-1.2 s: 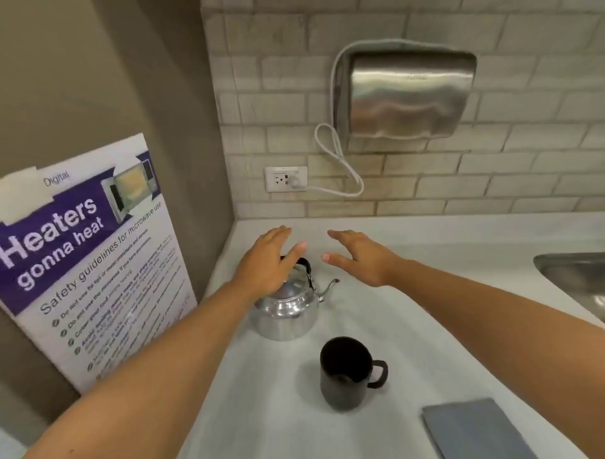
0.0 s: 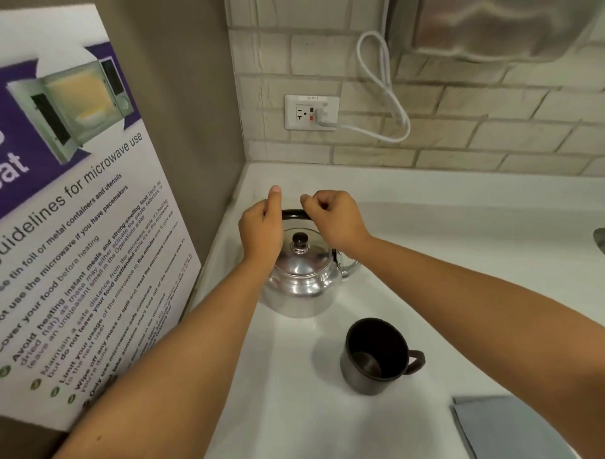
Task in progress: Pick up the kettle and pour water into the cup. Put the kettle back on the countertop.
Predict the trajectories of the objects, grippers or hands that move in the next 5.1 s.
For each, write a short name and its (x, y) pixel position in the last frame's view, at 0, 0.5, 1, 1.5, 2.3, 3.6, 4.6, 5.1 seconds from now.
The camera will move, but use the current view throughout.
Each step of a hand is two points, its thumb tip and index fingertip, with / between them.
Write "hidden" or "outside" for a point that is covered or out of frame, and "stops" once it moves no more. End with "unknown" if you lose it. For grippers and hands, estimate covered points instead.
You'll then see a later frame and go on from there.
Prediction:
silver kettle with black handle: (301, 274) (291, 289) (291, 353) (307, 357) (310, 322) (303, 328) (297, 266) (297, 267)
left hand: (277, 189)/(276, 225) (261, 190)/(258, 222) (264, 226)/(256, 267) (311, 230)/(299, 265) (372, 206)/(365, 231) (334, 222)/(321, 251) (275, 184)/(271, 194) (271, 192)/(273, 205)
right hand: (304, 196)/(318, 220) (412, 281)/(414, 310) (425, 324)/(435, 361) (424, 322)/(435, 356) (425, 321)/(434, 356) (425, 321)/(428, 353) (318, 187)/(324, 210) (312, 188)/(319, 212)

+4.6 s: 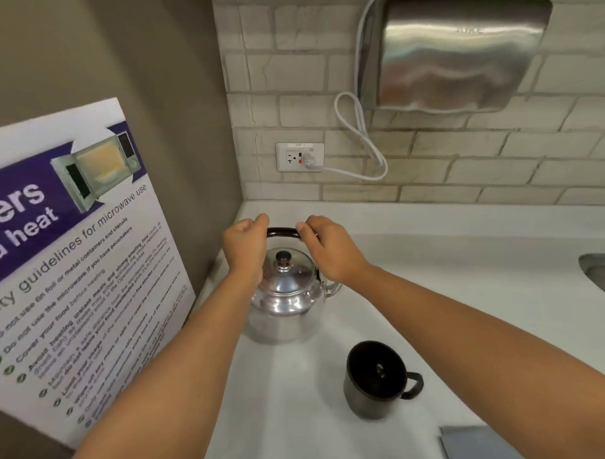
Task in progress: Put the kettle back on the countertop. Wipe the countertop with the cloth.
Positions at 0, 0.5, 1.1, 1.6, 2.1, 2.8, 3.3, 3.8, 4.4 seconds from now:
gray folded cloth: hidden hidden hidden hidden outside outside (308, 458) (308, 420) outside
left hand: (263, 221)/(260, 230) (263, 228)/(264, 239) (274, 228)/(265, 251) (319, 240)/(310, 249) (318, 406)/(306, 372) (317, 404)/(305, 371) (273, 392)/(288, 381) (334, 402)/(335, 366) outside
right hand: (300, 223)/(307, 243) (298, 224)/(305, 245) (308, 246)/(310, 245) (344, 262)/(346, 266) outside/(458, 434) outside/(408, 423) (266, 426)/(261, 382) outside/(430, 409) (425, 456)/(430, 406)

